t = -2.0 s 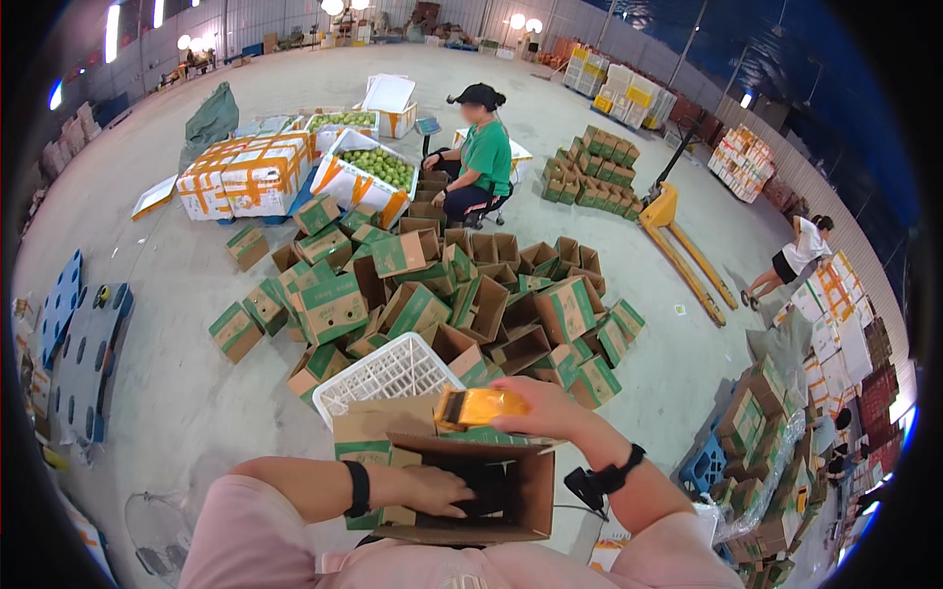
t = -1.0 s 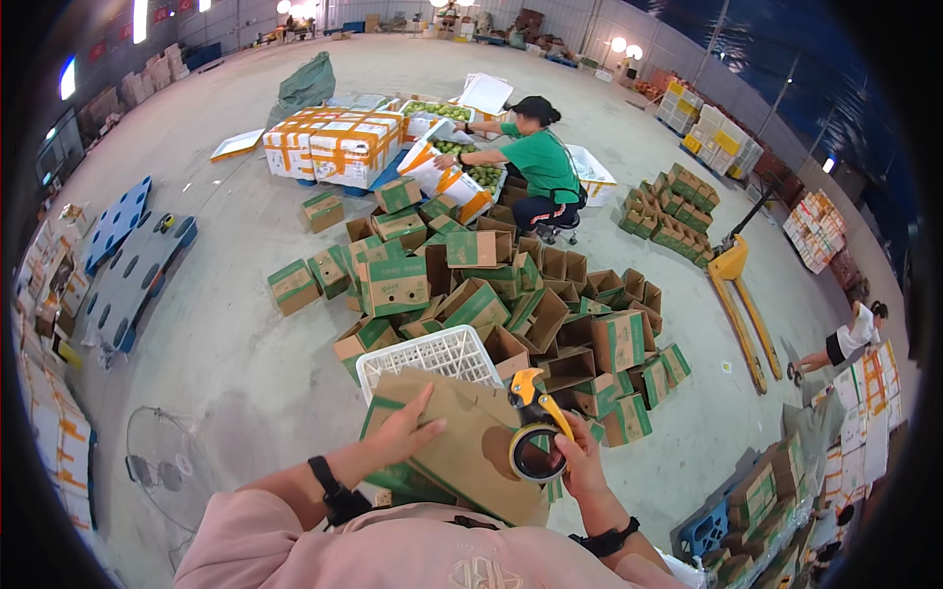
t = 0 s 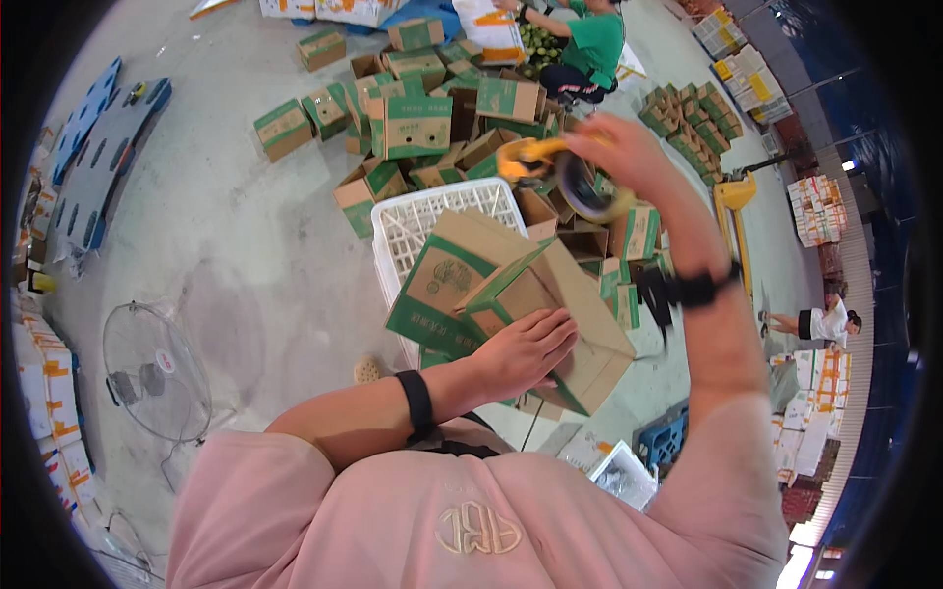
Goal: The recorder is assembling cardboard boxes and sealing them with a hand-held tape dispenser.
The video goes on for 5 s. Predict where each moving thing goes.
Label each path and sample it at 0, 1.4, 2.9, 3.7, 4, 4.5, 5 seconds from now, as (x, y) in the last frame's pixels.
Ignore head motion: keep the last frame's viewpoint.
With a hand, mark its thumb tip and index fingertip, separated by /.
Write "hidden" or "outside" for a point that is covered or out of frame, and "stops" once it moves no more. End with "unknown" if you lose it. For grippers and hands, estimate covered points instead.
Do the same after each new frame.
yellow tape dispenser: (567, 174) (668, 310) (562, 262) (645, 342) (585, 319) (624, 352) (577, 362)
green and brown cardboard box: (545, 324) (546, 303) (539, 354) (531, 198) (546, 144) stops
green and brown cardboard box: (446, 280) (446, 280) (446, 280) (446, 280) (508, 302) (531, 287) (501, 328)
left hand: (548, 384)/(576, 334) (491, 393)/(516, 353) (553, 414)/(596, 380) (478, 209)/(465, 168) (429, 295)/(413, 274) (472, 216)/(475, 204) (406, 316)/(404, 307)
right hand: (569, 145)/(581, 138) (660, 293)/(671, 285) (555, 233)/(564, 225) (661, 359)/(650, 349) (583, 335)/(584, 326) (620, 362)/(616, 355) (581, 374)/(578, 366)

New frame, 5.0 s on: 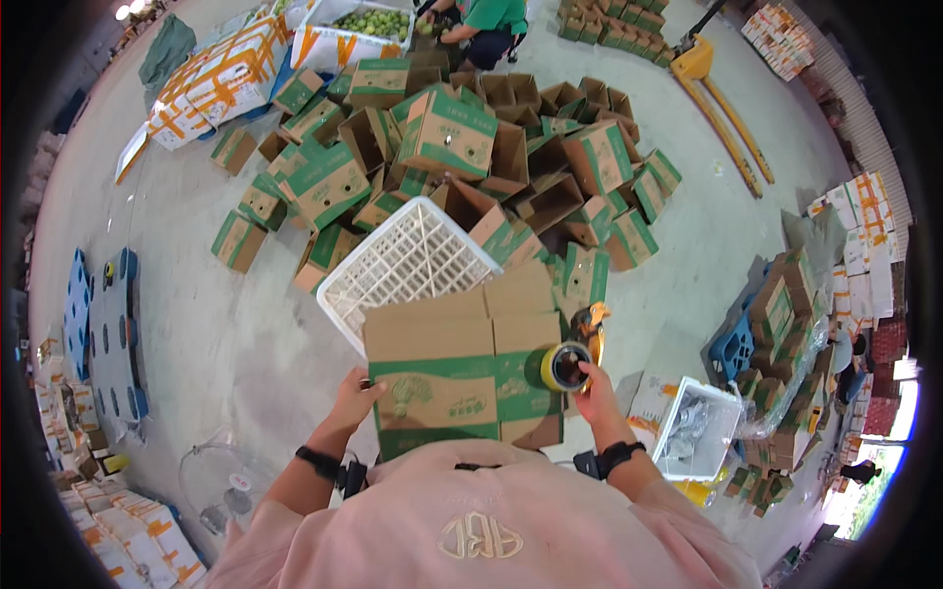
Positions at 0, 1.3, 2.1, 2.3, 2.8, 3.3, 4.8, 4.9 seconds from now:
yellow tape dispenser: (575, 353) (548, 289) (592, 232) (523, 348) (529, 316) (507, 382) (560, 389) (590, 359)
green and brown cardboard box: (463, 368) (528, 407) (462, 413) (464, 437) (466, 380) (452, 387) (448, 402) (437, 396)
left hand: (380, 387)/(377, 379) (428, 418)/(432, 380) (499, 441)/(524, 400) (442, 489)/(470, 462) (427, 315)/(402, 275) (468, 413)/(465, 358) (429, 394)/(419, 357) (407, 399)/(398, 358)
right hand: (582, 365)/(578, 356) (551, 331)/(566, 266) (601, 282)/(608, 213) (549, 372)/(543, 311) (560, 333)/(556, 280) (524, 427)/(553, 369) (560, 396)/(571, 370) (581, 357)/(595, 328)

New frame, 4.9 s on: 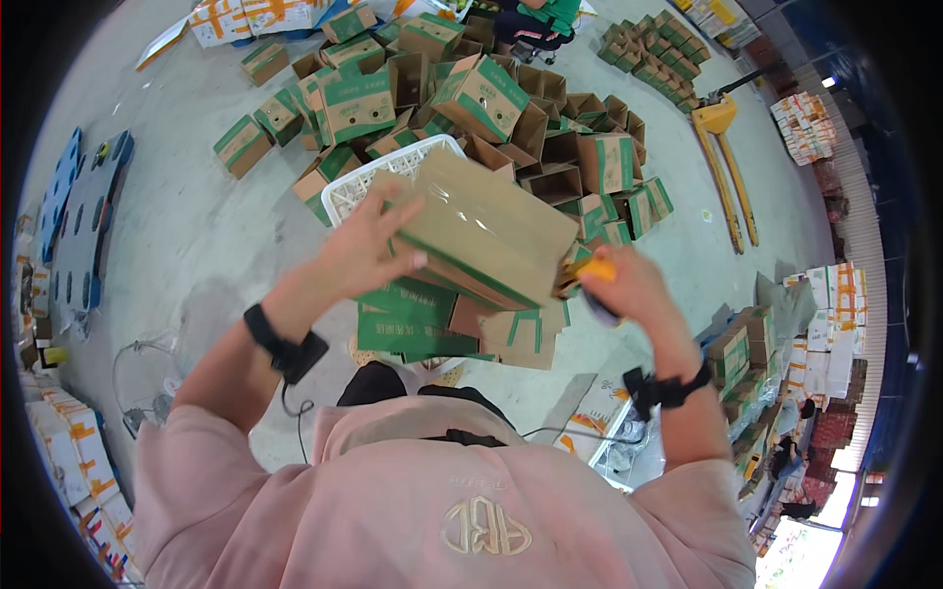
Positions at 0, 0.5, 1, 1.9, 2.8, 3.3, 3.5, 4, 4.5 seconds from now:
yellow tape dispenser: (592, 284) (467, 185) (572, 343) (548, 301) (558, 297) (522, 314) (549, 290) (566, 197) (584, 209)
green and brown cardboard box: (483, 228) (477, 264) (549, 263) (657, 87) hidden hidden hidden hidden hidden
green and brown cardboard box: (424, 317) (424, 317) (424, 317) (424, 317) (446, 264) (437, 276) (473, 285) (535, 261) (502, 284)
left hand: (421, 264)/(427, 217) (488, 350)/(519, 304) (494, 341)/(527, 300) (702, 465)/(749, 302) (370, 247)/(361, 223) (388, 196)/(381, 162) (403, 200)/(393, 165) (442, 252)/(450, 232) (567, 342)/(609, 318)
right hand: (586, 277)/(601, 259) (453, 160)/(465, 150) (579, 351)/(591, 333) (568, 322)/(548, 310) (562, 313)/(558, 305) (532, 367)/(558, 303) (556, 328)/(565, 280) (560, 229)/(580, 188) (590, 228)/(600, 200)

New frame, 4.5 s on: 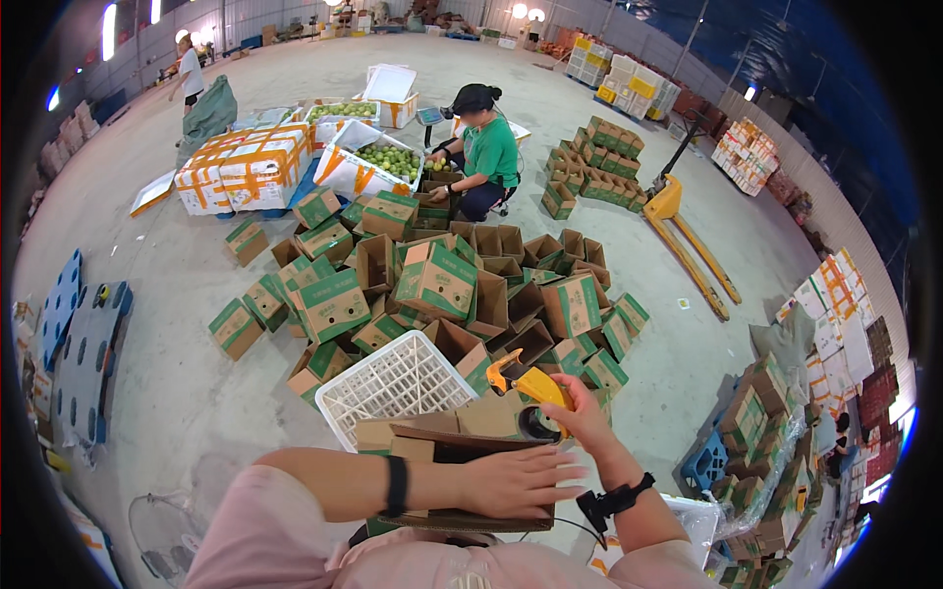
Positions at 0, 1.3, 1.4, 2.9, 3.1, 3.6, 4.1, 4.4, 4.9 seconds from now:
yellow tape dispenser: (530, 395) (494, 449) (479, 463) (548, 524) (515, 498) (477, 334) (547, 477) (522, 475) (543, 456)
green and brown cardboard box: (471, 474) (444, 450) (449, 457) (450, 459) (441, 459) (449, 462) (459, 456) (472, 422) (429, 313)
green and brown cardboard box: (405, 509) (405, 509) (405, 509) (405, 509) (405, 509) (405, 509) (405, 509) (405, 509) (448, 463)
left hand: (533, 509)/(565, 482) (408, 415)/(401, 386) (413, 415)/(405, 385) (435, 496)/(439, 467) (425, 493)/(431, 461) (433, 518)/(447, 487) (452, 515)/(464, 479) (443, 462)/(447, 424) (380, 453)/(363, 436)
right hand: (537, 411)/(544, 379) (516, 489)/(531, 436) (503, 496)/(515, 450) (559, 536)/(561, 507) (506, 505)/(516, 482) (455, 318)/(478, 310) (541, 474)/(557, 446) (529, 472)/(544, 452) (550, 469)/(549, 464)

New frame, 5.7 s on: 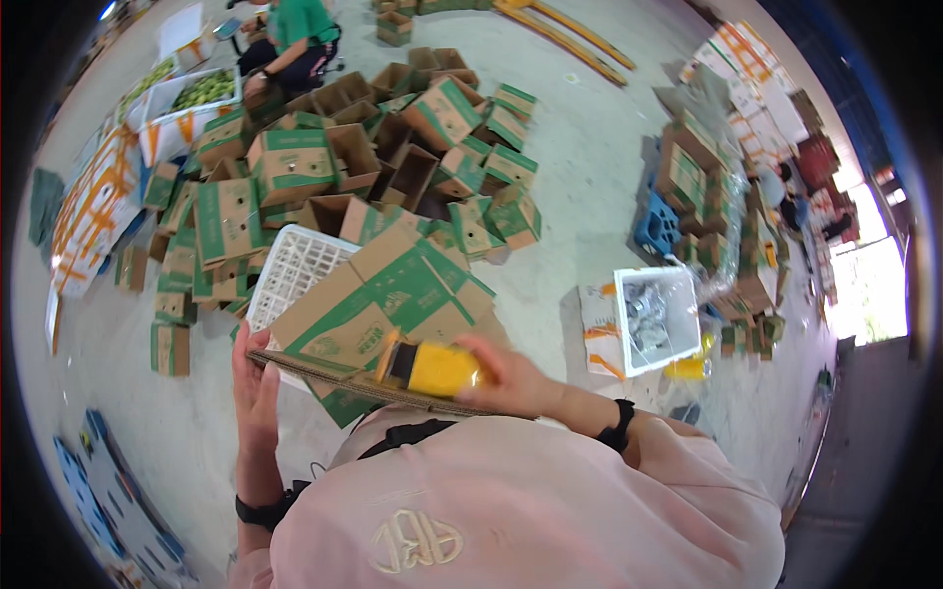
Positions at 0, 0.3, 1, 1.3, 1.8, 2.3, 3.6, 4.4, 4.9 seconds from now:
yellow tape dispenser: (430, 367) (457, 314) (344, 297) (415, 226) (396, 303) (385, 271) (291, 327) (454, 257) (336, 269)
green and brown cardboard box: (368, 383) (401, 350) (379, 377) (380, 374) (359, 379) (359, 343) (379, 351) (322, 351) (388, 346)
left hand: (270, 366)/(249, 325) (286, 343)/(269, 305) (393, 403)/(389, 384) (459, 396)/(486, 352) (302, 449)/(311, 414) (296, 322)/(281, 305) (393, 389)/(373, 348) (329, 395)/(300, 346) (393, 423)/(394, 377)
right hand: (459, 398)/(459, 345) (468, 338)/(470, 297) (360, 329)/(352, 271) (420, 248)/(435, 200) (418, 322)/(404, 278) (417, 284)/(403, 223) (282, 323)/(276, 281) (438, 262)/(443, 230) (313, 256)/(324, 234)

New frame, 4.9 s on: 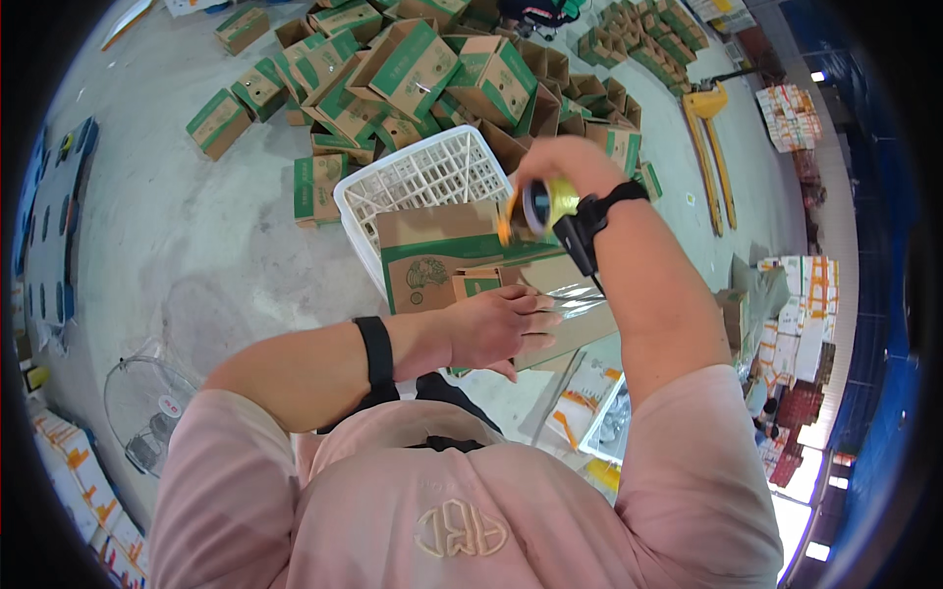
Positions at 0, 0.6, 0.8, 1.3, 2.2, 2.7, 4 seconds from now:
yellow tape dispenser: (530, 209) (574, 360) (600, 373) (672, 372) (635, 226) (592, 255) (600, 333)
green and brown cardboard box: (545, 309) (556, 293) (553, 229) (531, 223) (620, 129) stops
green and brown cardboard box: (435, 262) (435, 262) (435, 262) (435, 262) (435, 262) (477, 270) (548, 317)
left hand: (510, 377)/(550, 340) (512, 362)/(551, 324) (529, 281)/(537, 239) (590, 325)/(601, 303) (459, 126)/(453, 118) (402, 278)/(386, 265) (509, 248)/(504, 206)
right hand: (527, 183)/(540, 174) (577, 355)/(591, 344) (606, 377)/(610, 360) (688, 355)/(671, 361) (635, 243)/(627, 232) (595, 267)/(591, 262) (605, 359)/(602, 321)

